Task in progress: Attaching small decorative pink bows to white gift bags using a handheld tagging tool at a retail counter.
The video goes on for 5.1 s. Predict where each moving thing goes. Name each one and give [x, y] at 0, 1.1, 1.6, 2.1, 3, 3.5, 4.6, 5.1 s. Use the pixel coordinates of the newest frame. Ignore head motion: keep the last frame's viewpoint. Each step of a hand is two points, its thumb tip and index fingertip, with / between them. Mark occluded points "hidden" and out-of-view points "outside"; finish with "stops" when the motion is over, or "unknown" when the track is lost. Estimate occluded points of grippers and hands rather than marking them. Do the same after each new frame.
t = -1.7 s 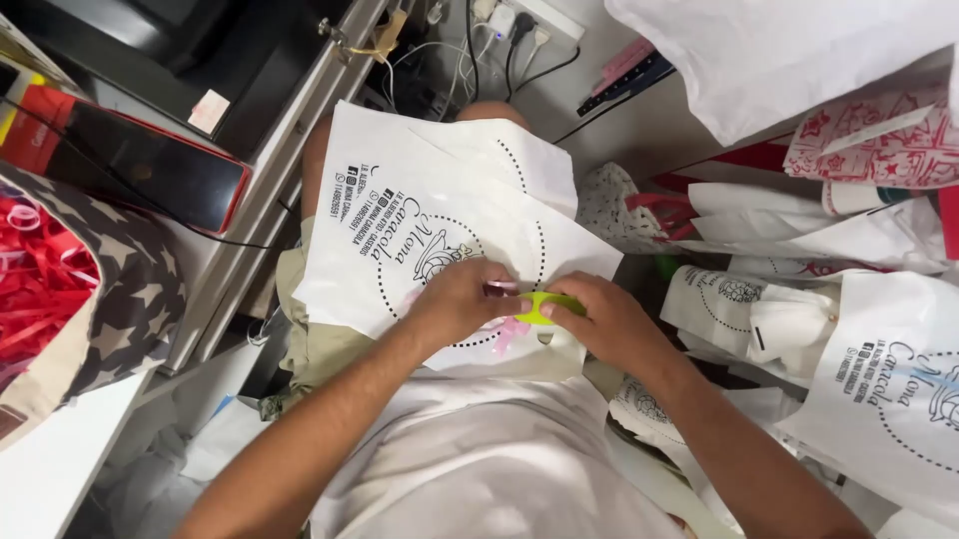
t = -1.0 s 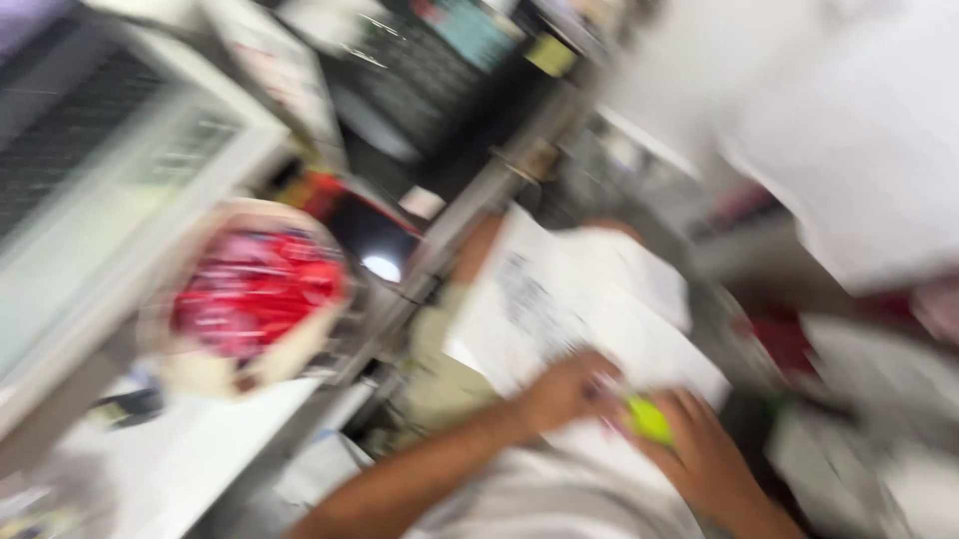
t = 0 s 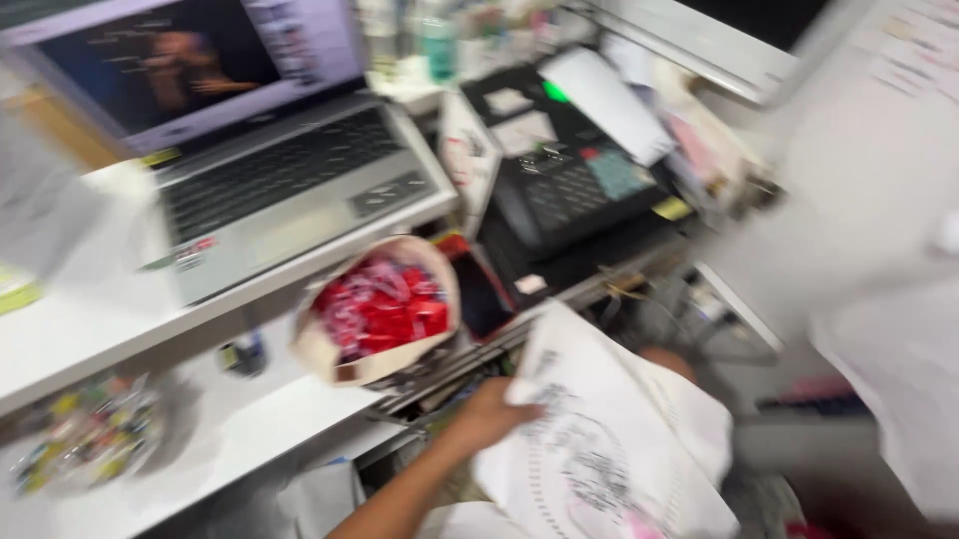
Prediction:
lime green stapler: hidden [772, 527] [650, 497] stops
white gift bag with pink bow: [587, 449] [545, 477] [621, 497] [731, 527] outside outside hidden outside
left hand: [542, 411]/[542, 404] [446, 439]/[421, 445] unknown
right hand: [657, 538]/[663, 505] [749, 526]/[759, 505] [666, 475]/[633, 443] outside outside outside unknown

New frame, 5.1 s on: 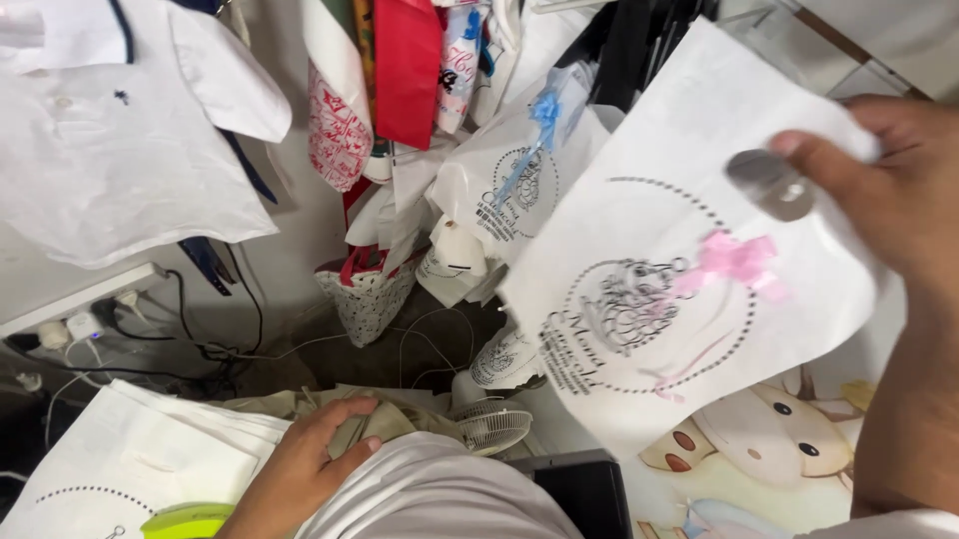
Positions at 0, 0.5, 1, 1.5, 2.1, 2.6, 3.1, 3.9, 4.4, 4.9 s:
lime green stapler: [187, 523] [187, 523] [187, 523] outside [206, 529] [217, 416] [248, 417] [221, 437] [210, 467] [208, 438]
white printed gift bag: [127, 476] [127, 476] [127, 476] [127, 476] outside outside outside outside [212, 538] outside
left hand: [376, 442]/[375, 408] [423, 434]/[420, 390] [242, 511]/[220, 493] outside [165, 491]/[129, 473] [238, 461]/[229, 453] [225, 457]/[217, 455] [234, 466]/[213, 467] [238, 443]/[234, 443] [320, 501]/[299, 464]
right hand: [778, 132]/[798, 141] [540, 357]/[545, 328] [273, 488]/[251, 477] [265, 516]/[237, 484] [286, 517]/[258, 474] [293, 405]/[274, 382] [302, 386]/[287, 382] [290, 397]/[272, 398] [282, 415]/[255, 424] [288, 410]/[267, 398]

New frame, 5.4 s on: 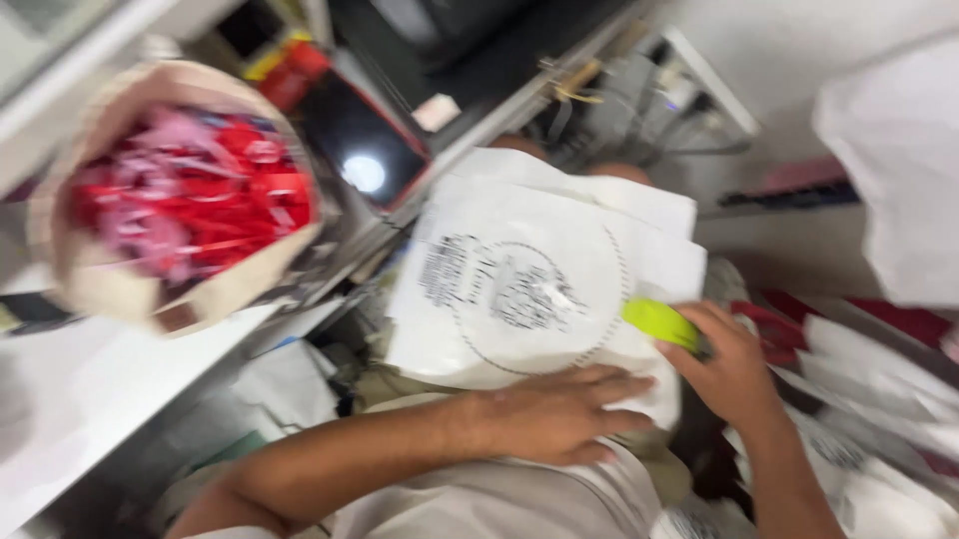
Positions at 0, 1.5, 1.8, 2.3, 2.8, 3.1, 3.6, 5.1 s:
pink ribbon bow: hidden [187, 160] [159, 190] [179, 169] [154, 157] [54, 150] outside [603, 308]
left hand: [609, 453]/[648, 422] [194, 185]/[166, 174] [175, 191]/[165, 198] [215, 185]/[207, 196] [125, 172]/[137, 142] [46, 172]/outside outside [596, 318]/[621, 291]
right hand: [661, 342]/[672, 315] [654, 339]/[671, 301] [652, 338]/[667, 303] [653, 337]/[668, 302] [652, 336]/[667, 301] [652, 334]/[667, 301] [650, 334]/[666, 299] [641, 343]/[648, 311]

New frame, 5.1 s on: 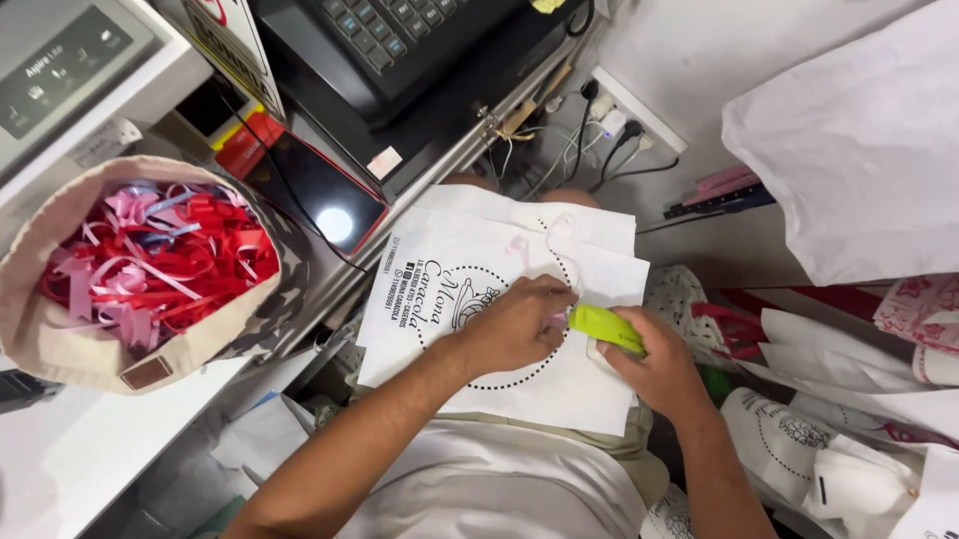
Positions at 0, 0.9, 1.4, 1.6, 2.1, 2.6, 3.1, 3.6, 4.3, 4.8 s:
pink ribbon bow: [562, 317] [558, 324] [557, 329] [562, 330] [561, 326] [562, 328] [550, 323] [553, 326] [557, 340] [565, 335]
left hand: [556, 327]/[576, 300] [568, 335]/[582, 312] [576, 343]/[591, 317] [557, 318]/[580, 315] [551, 311]/[579, 314] [569, 316]/[566, 309] [568, 336]/[569, 322] [573, 341]/[579, 320] [578, 328]/[579, 317] [573, 319]/[574, 312]
right hand: [604, 347]/[606, 316] [607, 342]/[605, 319] [613, 334]/[606, 318] [615, 331]/[605, 317] [616, 332]/[605, 317] [620, 331]/[606, 317] [616, 331]/[605, 318] [604, 323]/[590, 324] [591, 327]/[589, 321] [591, 322]/[591, 318]

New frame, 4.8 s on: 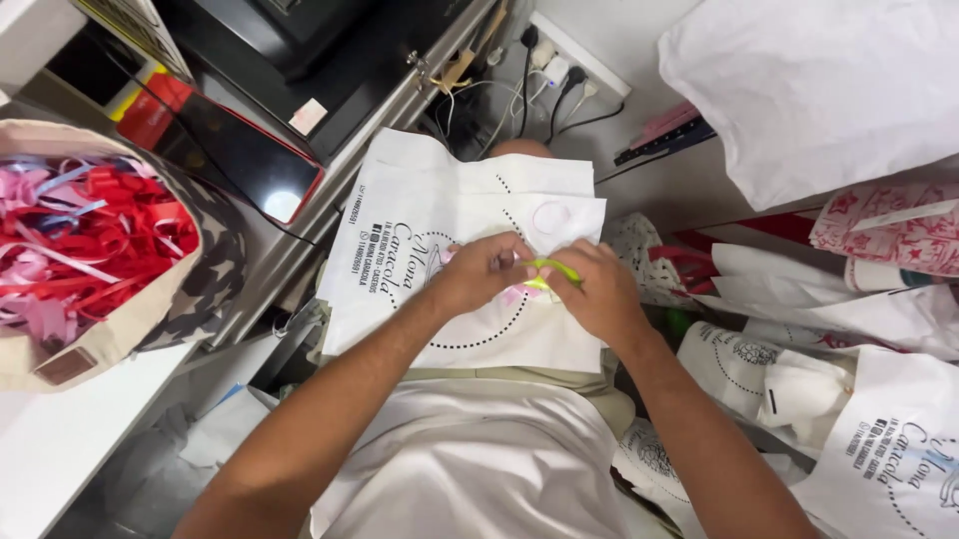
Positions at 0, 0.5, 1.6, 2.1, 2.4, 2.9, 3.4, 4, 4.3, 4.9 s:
lime green stapler: [553, 274] [558, 278] [603, 274] [522, 342] [555, 354] [555, 354] [555, 354] [555, 354] [555, 354] [522, 348]
white printed gift bag: [462, 277] [459, 286] [442, 276] [435, 215] [563, 183] [905, 462] outside outside outside hidden
pink ribbon bow: [523, 287] [512, 275] [499, 274] [470, 185] [606, 192] [938, 491] outside outside hidden hidden
left hand: [529, 271]/[529, 264] [520, 312]/[530, 259] [509, 359]/[519, 337] [423, 252]/[423, 249] [584, 319]/[599, 309] outside outside outside outside [459, 338]/[457, 313]
right hand: [545, 270]/[545, 267] [549, 289]/[549, 258] [598, 282]/[607, 242] [519, 358]/[519, 316] [649, 415]/[632, 281] outside outside outside unknown

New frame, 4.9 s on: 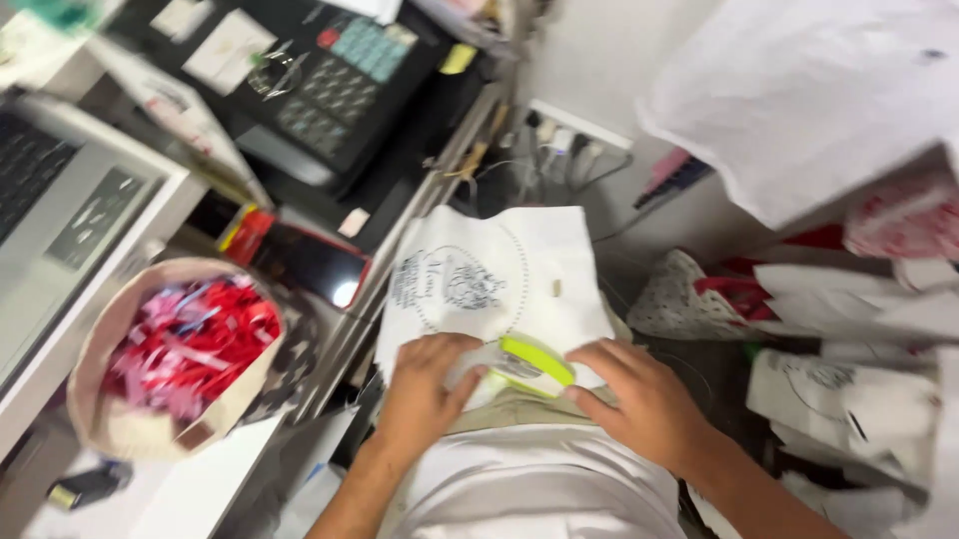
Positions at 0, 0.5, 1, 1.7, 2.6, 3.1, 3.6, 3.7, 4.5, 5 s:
lime green stapler: [532, 367] [516, 357] [510, 358] stops
red ribbon bow: hidden hidden hidden [136, 307] [386, 353] [453, 326] [446, 345] [449, 349] [462, 366] [500, 325]
left hand: [484, 370]/[481, 349] [397, 376]/[413, 368] [160, 315]/[160, 303] [116, 315]/[119, 309] [371, 365]/[358, 347] [454, 334]/[442, 304] [432, 351]/[425, 350] [441, 355]/[430, 357] [481, 384]/[477, 353] [509, 328]/[508, 323]
right hand: [570, 391]/[568, 362] [526, 383]/[521, 335] [513, 364]/[512, 328] [529, 351]/[526, 318] [403, 327]/[379, 327] [457, 298]/[441, 298] [467, 387]/[469, 322] [461, 385]/[472, 336] [477, 369]/[480, 370] [512, 331]/[520, 343]

